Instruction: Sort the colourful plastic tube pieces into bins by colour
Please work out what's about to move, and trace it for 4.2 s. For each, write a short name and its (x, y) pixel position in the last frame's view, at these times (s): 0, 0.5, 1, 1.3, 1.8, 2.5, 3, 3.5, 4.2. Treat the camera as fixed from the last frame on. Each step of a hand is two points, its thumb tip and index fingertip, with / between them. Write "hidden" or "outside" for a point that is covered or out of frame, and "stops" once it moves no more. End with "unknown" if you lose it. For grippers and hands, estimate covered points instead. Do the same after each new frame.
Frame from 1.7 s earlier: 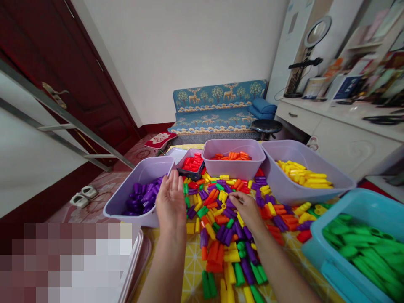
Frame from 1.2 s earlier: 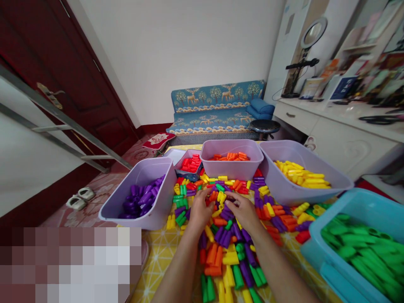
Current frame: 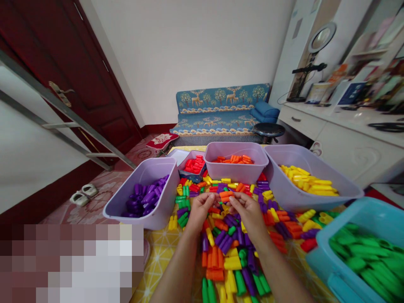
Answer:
orange tube piece: (226, 196) (224, 210) hidden hidden hidden hidden hidden hidden hidden
orange tube piece: hidden hidden hidden hidden (238, 200) (229, 200) (231, 168) hidden hidden
yellow tube piece: hidden hidden hidden (228, 209) (228, 209) (228, 209) (228, 209) (228, 209) (225, 201)
left hand: (215, 195)/(220, 197) (216, 196)/(220, 196) (219, 198)/(221, 196) (224, 203)/(225, 201) (226, 205)/(227, 202) (225, 204)/(226, 202) (224, 204)/(225, 201) (224, 203)/(225, 201) (227, 207)/(224, 195)
right hand: (230, 197)/(228, 196) (228, 210)/(228, 210) (243, 193)/(241, 184) (243, 201)/(240, 183) (237, 204)/(234, 197) (232, 198)/(230, 196) (248, 190)/(248, 178) (249, 207)/(245, 204) (227, 205)/(224, 201)

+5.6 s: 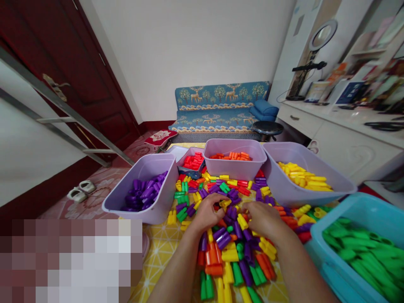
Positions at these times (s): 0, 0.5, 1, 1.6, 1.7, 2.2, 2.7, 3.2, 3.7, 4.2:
yellow tube piece: (225, 204) (231, 201) (226, 200) (223, 199) (222, 200) (302, 152) (281, 161) stops
left hand: (222, 211)/(231, 201) (223, 202)/(226, 198) (216, 194)/(216, 186) (222, 200)/(222, 194) (223, 202)/(223, 196) (223, 200)/(224, 196) (219, 199)/(220, 190) (207, 197)/(196, 187) (221, 198)/(222, 189) (223, 205)/(220, 187)
right hand: (255, 221)/(242, 215) (234, 195)/(231, 191) (229, 199)/(226, 194) (228, 204)/(225, 199) (228, 204)/(225, 199) (276, 179)/(276, 169) (224, 203)/(226, 183) (223, 206)/(222, 191) (231, 202)/(227, 189) (233, 206)/(227, 188)

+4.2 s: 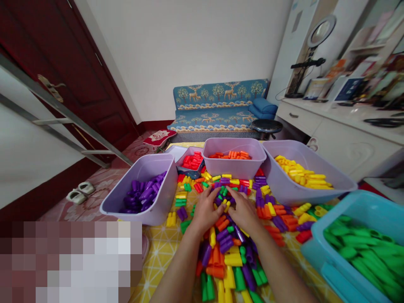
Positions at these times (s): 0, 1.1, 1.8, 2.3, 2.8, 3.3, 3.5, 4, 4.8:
green tube piece: (223, 193) (342, 185) hidden hidden hidden hidden hidden hidden hidden
yellow tube piece: hidden (244, 216) (241, 212) (225, 200) (247, 184) hidden hidden hidden hidden
left hand: (223, 205)/(220, 187) (225, 202)/(227, 195) (227, 204)/(227, 198) (218, 198)/(223, 194) (215, 193)/(216, 191) (213, 194)/(216, 192) (215, 195)/(218, 193) (211, 191)/(221, 193) (214, 192)/(220, 191)
right hand: (233, 206)/(227, 187) (340, 196)/(318, 179) (243, 218)/(247, 217) (229, 202)/(225, 196) (249, 189)/(250, 188) (244, 189)/(243, 184) (232, 203)/(230, 195) (217, 223)/(216, 201) (258, 212)/(267, 200)

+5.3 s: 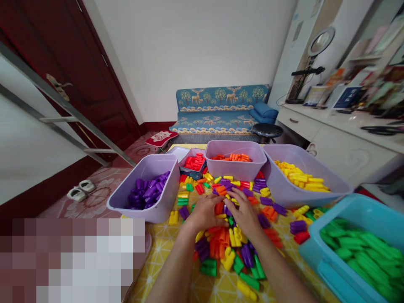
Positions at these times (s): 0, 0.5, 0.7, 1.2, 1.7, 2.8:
orange tube piece: hidden hidden (227, 197) (231, 195) (236, 194) hidden
left hand: (228, 225)/(227, 197) (221, 195)/(222, 189) (219, 194)/(221, 189) (222, 195)/(222, 188) (227, 202)/(226, 194) (225, 196)/(222, 193)
right hand: (228, 198)/(229, 191) (229, 201)/(228, 191) (229, 203)/(227, 191) (236, 197)/(231, 192) (236, 195)/(236, 200) (233, 200)/(229, 189)

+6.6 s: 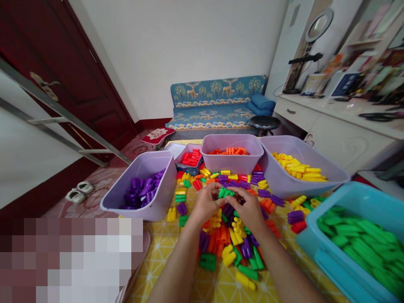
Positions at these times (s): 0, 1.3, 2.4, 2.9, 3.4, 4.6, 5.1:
purple tube piece: hidden (226, 206) (213, 189) (213, 194) (207, 182) hidden hidden
purple tube piece: hidden (240, 205) (228, 191) (241, 194) hidden hidden hidden
left hand: (230, 200)/(225, 192) (224, 215)/(229, 198) (226, 197)/(221, 190) (222, 201)/(214, 202) (214, 182)/(212, 180) (217, 205)/(224, 188) (227, 200)/(223, 187)
right hand: (228, 197)/(227, 190) (250, 210)/(242, 196) (228, 196)/(226, 188) (235, 193)/(232, 190) (232, 191)/(231, 187) (233, 202)/(228, 187) (231, 195)/(226, 184)

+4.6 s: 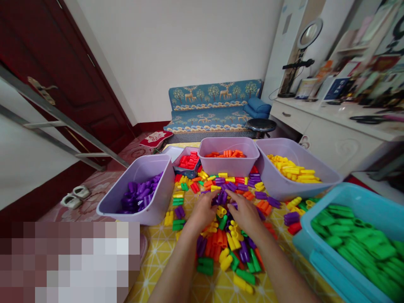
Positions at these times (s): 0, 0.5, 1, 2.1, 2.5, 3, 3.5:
purple tube piece: (222, 198) (219, 194) (175, 175) hidden hidden hidden hidden
yellow tube piece: hidden hidden hidden hidden (226, 205) (227, 203) (230, 193)
left hand: (214, 207)/(221, 190) (225, 202)/(220, 189) (185, 179)/(176, 170) (205, 206)/(209, 188) (216, 212)/(223, 195) (217, 206)/(220, 189) (216, 206)/(218, 195)
right hand: (230, 204)/(225, 190) (228, 198)/(223, 187) (225, 200)/(223, 197) (224, 209)/(219, 198) (223, 208)/(220, 195) (220, 204)/(218, 197) (231, 193)/(230, 194)

